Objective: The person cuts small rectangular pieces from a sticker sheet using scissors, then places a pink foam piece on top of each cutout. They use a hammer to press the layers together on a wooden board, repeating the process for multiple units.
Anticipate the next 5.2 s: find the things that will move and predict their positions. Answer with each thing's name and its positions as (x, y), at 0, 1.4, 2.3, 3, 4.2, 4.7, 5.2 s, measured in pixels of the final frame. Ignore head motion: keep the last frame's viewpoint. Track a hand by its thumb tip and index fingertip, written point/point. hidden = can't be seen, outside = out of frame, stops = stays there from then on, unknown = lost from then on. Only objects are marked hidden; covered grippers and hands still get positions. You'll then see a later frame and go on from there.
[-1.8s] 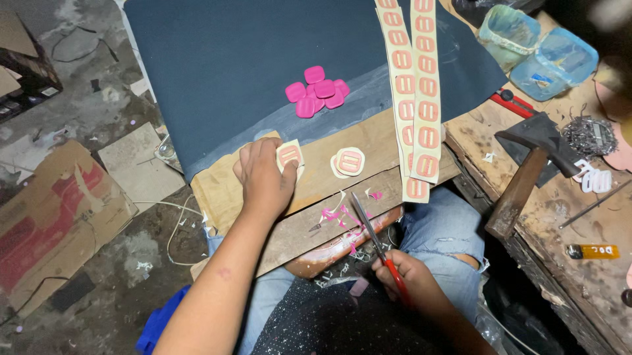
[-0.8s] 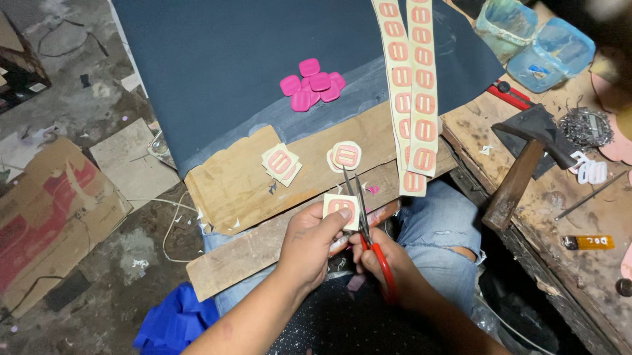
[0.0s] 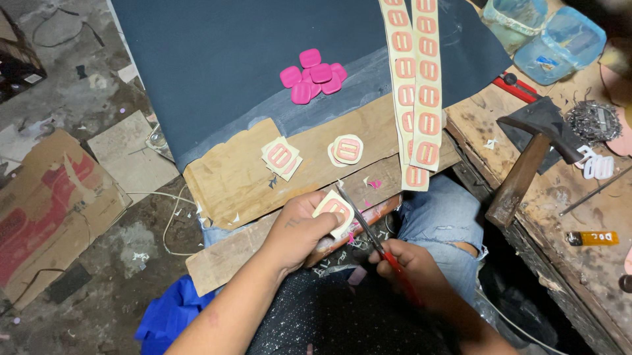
red-handled scissors: (381, 248) (363, 241) (371, 253) (397, 219) (362, 244) (368, 249) (375, 249)
cream cutout with pink buckle shape: (335, 214) (335, 225) (329, 226) (343, 238) (333, 224) stops
left hand: (339, 219)/(350, 210) (339, 224)/(348, 219) (331, 230)/(345, 222) (351, 241)/(354, 237) (340, 224)/(346, 220) (335, 226)/(346, 219) (335, 226)/(332, 212)
right hand: (379, 267)/(375, 262) (361, 264)/(352, 251) (374, 281)/(370, 269) (369, 252)/(375, 231) (357, 263)/(350, 250) (368, 266)/(360, 259) (372, 265)/(367, 262)

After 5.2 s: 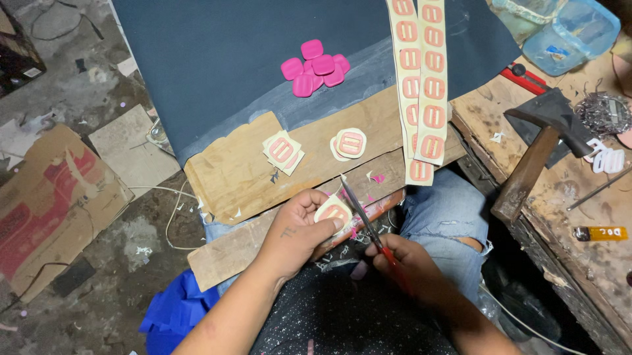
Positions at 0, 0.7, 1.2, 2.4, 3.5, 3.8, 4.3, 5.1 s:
red-handled scissors: (377, 244) (370, 244) (376, 250) (391, 232) (381, 248) (377, 245) (373, 229) (370, 228)
cream cutout with pink buckle shape: (334, 216) (339, 230) (333, 230) (354, 137) stops
cream cutout with pink buckle shape: (281, 150) (281, 150) (281, 150) (281, 150) (282, 149) (282, 150) (325, 195) (342, 204)
left hand: (338, 221)/(334, 207) (346, 234)/(350, 227) (337, 238)/(351, 232) (349, 153)/(339, 135) (291, 164)/(267, 136) (289, 165)/(270, 142) (320, 188)/(332, 186) (340, 199)/(351, 192)
right hand: (375, 260)/(370, 257) (365, 264)/(359, 253) (377, 267)/(369, 262) (376, 248)/(370, 242) (381, 276)/(367, 265) (378, 268)/(364, 263) (369, 251)/(357, 236) (366, 243)/(354, 234)

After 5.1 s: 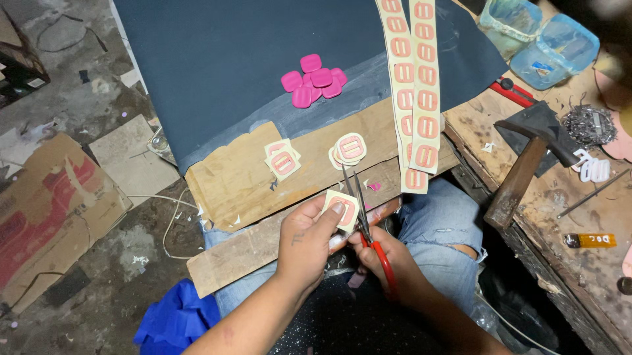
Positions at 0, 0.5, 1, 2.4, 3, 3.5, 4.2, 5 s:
red-handled scissors: (367, 236) (379, 249) (397, 214) (371, 251) (400, 219) (366, 243) (364, 245) (366, 251)
cream cutout with pink buckle shape: (340, 211) (335, 214) (355, 228) (331, 222) (349, 241) (330, 217) (336, 224) (331, 222)
left hand: (337, 207)/(348, 200) (337, 211)/(330, 193) (359, 231)/(368, 226) (336, 226)/(345, 226) (353, 247)/(358, 239) (336, 220)/(344, 212) (342, 227)/(350, 223) (334, 227)/(346, 222)
right hand: (363, 251)/(351, 242) (375, 264)/(371, 262) (371, 244)/(369, 231) (374, 276)/(367, 264) (371, 251)/(371, 234) (358, 266)/(350, 248) (360, 265)/(350, 251) (365, 267)/(357, 262)

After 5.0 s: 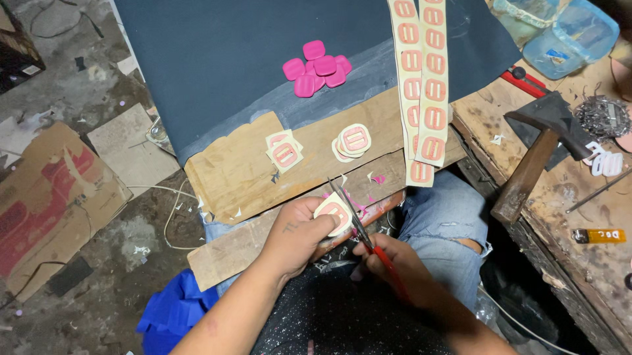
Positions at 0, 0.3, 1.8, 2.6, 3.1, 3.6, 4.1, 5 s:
red-handled scissors: (368, 244) (371, 243) (385, 224) (403, 216) (395, 222) (380, 229) (397, 205) (364, 234)
cream cutout with pink buckle shape: (334, 215) (332, 215) (341, 233) (354, 232) (351, 140) stops
cream cutout with pink buckle shape: (285, 154) (285, 154) (285, 154) (285, 154) (285, 154) (286, 156) (356, 226) (337, 215)
left hand: (337, 220)/(349, 215) (333, 221)/(338, 207) (349, 237)/(354, 229) (355, 237)/(361, 217) (339, 145)/(326, 115) (296, 172)/(276, 142) (358, 252)/(352, 205) (339, 214)/(350, 209)
right hand: (367, 260)/(359, 255) (366, 259)/(360, 255) (362, 259)/(367, 236) (371, 243)/(374, 224) (371, 246)/(375, 234) (365, 254)/(364, 229) (368, 236)/(372, 217) (361, 253)/(351, 241)

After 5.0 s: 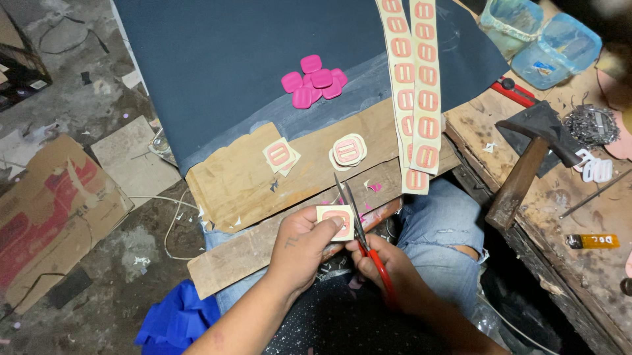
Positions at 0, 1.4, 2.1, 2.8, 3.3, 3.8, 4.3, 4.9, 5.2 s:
red-handled scissors: (362, 242) (368, 243) (365, 237) (374, 250) (370, 243) (368, 235) (372, 246) (383, 227) (385, 223)
cream cutout with pink buckle shape: (335, 222) (331, 208) (338, 216) (330, 221) (336, 213) (342, 218) (335, 219) (346, 232) (343, 231)
left hand: (337, 221)/(348, 217) (330, 206)/(325, 195) (336, 214)/(328, 209) (330, 220)/(326, 205) (333, 214)/(329, 202) (341, 221)/(331, 211) (333, 220)/(327, 206) (345, 236)/(347, 212) (345, 234)/(345, 222)
right hand: (360, 260)/(350, 250) (366, 261)/(351, 249) (362, 254)/(350, 246) (372, 266)/(366, 262) (372, 262)/(354, 250) (366, 254)/(354, 248) (373, 265)/(363, 259) (366, 263)/(365, 243) (368, 244)/(366, 234)

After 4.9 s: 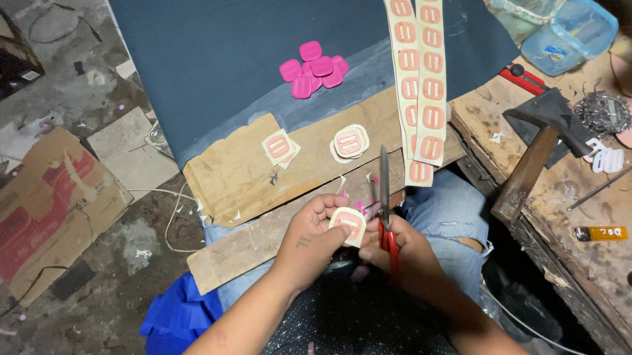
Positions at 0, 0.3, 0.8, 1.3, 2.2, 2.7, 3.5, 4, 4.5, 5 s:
red-handled scissors: (385, 219) (387, 215) (367, 226) (370, 234) (387, 233) (393, 209) (397, 215) (402, 216) (395, 221) (398, 228)
cream cutout with pink buckle shape: (348, 226) (344, 224) (342, 206) (338, 207) (333, 219) (348, 238) (353, 234) (358, 239) (353, 234) (359, 243)
left hand: (346, 229)/(349, 205) (346, 227)/(347, 215) (342, 210)/(334, 202) (336, 210)/(332, 198) (337, 224)/(337, 212) (348, 242)/(356, 232) (356, 239)/(363, 219) (364, 242)/(366, 223) (360, 237)/(359, 218) (366, 246)/(364, 230)
right hand: (368, 256)/(367, 235) (370, 237)/(368, 226) (366, 248)/(352, 238) (373, 248)/(357, 246) (376, 256)/(376, 246) (370, 237)/(377, 219) (372, 236)/(381, 219) (378, 235)/(388, 222) (372, 238)/(384, 225) (376, 238)/(387, 227)

